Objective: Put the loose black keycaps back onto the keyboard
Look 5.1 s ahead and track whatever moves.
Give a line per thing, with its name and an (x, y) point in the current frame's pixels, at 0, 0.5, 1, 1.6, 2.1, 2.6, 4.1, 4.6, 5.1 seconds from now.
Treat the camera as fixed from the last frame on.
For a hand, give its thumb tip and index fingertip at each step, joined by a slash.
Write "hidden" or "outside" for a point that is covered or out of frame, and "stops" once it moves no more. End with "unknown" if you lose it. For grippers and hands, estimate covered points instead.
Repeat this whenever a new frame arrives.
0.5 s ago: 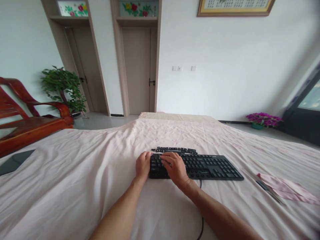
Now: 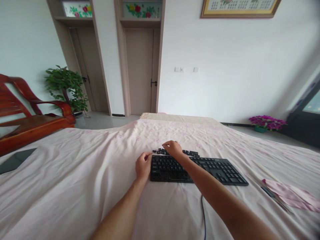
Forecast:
black keycap: (159, 149) (159, 148) (155, 150) (159, 154) (163, 161) (161, 170) stops
left hand: (151, 155)/(152, 154) (150, 155)/(152, 153) (152, 151)/(153, 149) (159, 155)/(157, 150) (154, 152)/(154, 153) stops
right hand: (165, 146)/(164, 146) (161, 148)/(160, 148) (156, 148)/(156, 149) (162, 156)/(159, 153) (165, 162)/(163, 160) (163, 173)/(162, 170) (169, 174)/(162, 173) (171, 173)/(162, 168) (168, 176)/(160, 173)

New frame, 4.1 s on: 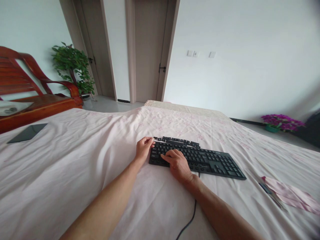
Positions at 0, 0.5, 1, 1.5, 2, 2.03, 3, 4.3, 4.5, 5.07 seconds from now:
black keycap: (164, 138) (164, 138) (164, 138) (164, 138) (162, 138) (162, 138) (159, 139) (165, 147) stops
left hand: (154, 139)/(154, 139) (154, 139)/(154, 140) (154, 139)/(154, 140) (153, 138)/(154, 139) (153, 138)/(154, 139) (153, 138)/(154, 139) (158, 140)/(157, 141) (164, 145)/(164, 144) stops
right hand: (168, 159)/(161, 157) (170, 159)/(161, 154) (166, 161)/(159, 158) (170, 155)/(162, 150) (167, 133)/(166, 134) (167, 133)/(166, 134) (160, 138)/(158, 140) (168, 149)/(164, 148) stops

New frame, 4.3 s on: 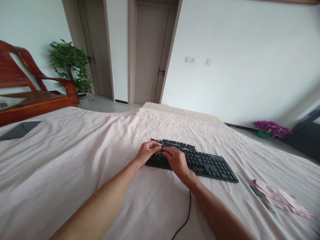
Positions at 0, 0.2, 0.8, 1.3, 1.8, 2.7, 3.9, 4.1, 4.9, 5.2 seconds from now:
black keycap: (162, 149) (163, 149) (162, 150) (162, 158) (161, 159) (161, 158) (162, 160) (162, 160) hidden hidden
left hand: (161, 147)/(161, 146) (162, 148)/(161, 147) (162, 149)/(162, 148) (154, 141)/(154, 142) (153, 141)/(153, 142) (154, 141)/(154, 142) (152, 141)/(152, 141) (151, 141)/(151, 141) (149, 143)/(151, 142) (149, 144)/(151, 142)
right hand: (165, 151)/(162, 150) (165, 151)/(161, 149) (164, 153)/(160, 150) (164, 160)/(162, 157) (162, 161)/(161, 159) (164, 161)/(163, 163) (167, 162)/(162, 162) (167, 162)/(162, 164) (167, 137)/(166, 138) (165, 139)/(164, 140)

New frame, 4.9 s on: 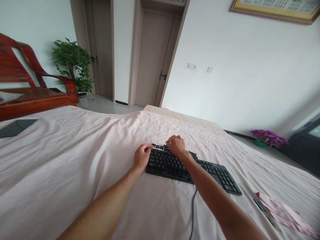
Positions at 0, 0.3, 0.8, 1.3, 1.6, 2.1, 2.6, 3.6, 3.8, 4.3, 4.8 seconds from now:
black keycap: (165, 145) (165, 145) (157, 146) (162, 150) (164, 153) (168, 165) (167, 167) stops
left hand: (151, 149)/(153, 147) (150, 149)/(153, 147) (156, 146)/(156, 146) (160, 150)/(159, 148) (163, 152)/(162, 150) (153, 145)/(152, 145) stops
right hand: (168, 143)/(167, 144) (166, 145)/(165, 145) (158, 147)/(157, 147) (162, 153)/(160, 149) (166, 155)/(162, 152) (170, 168)/(168, 165) (168, 170)/(166, 167) stops

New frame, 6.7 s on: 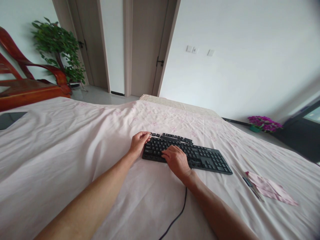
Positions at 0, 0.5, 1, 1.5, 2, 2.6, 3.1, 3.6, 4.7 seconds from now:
black keycap: (164, 134) (164, 134) (164, 134) (164, 134) (164, 134) (163, 134) (163, 133) (158, 136) (167, 147)
left hand: (150, 134)/(150, 134) (149, 135)/(150, 134) (150, 135)/(150, 134) (149, 135)/(150, 134) (148, 137)/(150, 135) (148, 137)/(150, 136) (148, 137)/(150, 136) (157, 136)/(156, 136) (151, 134)/(151, 134)
right hand: (163, 155)/(162, 154) (168, 158)/(164, 158) (169, 157)/(163, 157) (168, 157)/(163, 158) (174, 146)/(169, 143) (166, 131)/(166, 133) (163, 132)/(163, 132) (160, 136)/(158, 137) (169, 148)/(166, 146)

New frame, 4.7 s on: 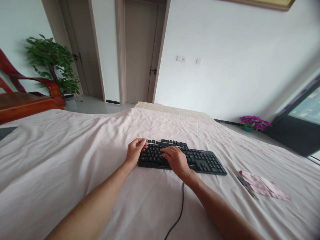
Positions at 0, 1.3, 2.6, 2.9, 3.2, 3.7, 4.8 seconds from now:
black keycap: (162, 152) (162, 159) stops
left hand: (145, 140)/(146, 141) (144, 142)/(144, 141) (142, 145)/(141, 140) (141, 146)/(141, 141) (142, 145)/(140, 140) (142, 142)/(140, 138) (143, 142)/(141, 139)
right hand: (164, 153)/(161, 151) (163, 161)/(161, 158) (163, 161)/(160, 160) (163, 162)/(160, 160) (163, 162)/(161, 160) (165, 160)/(163, 158) (163, 161)/(161, 160)

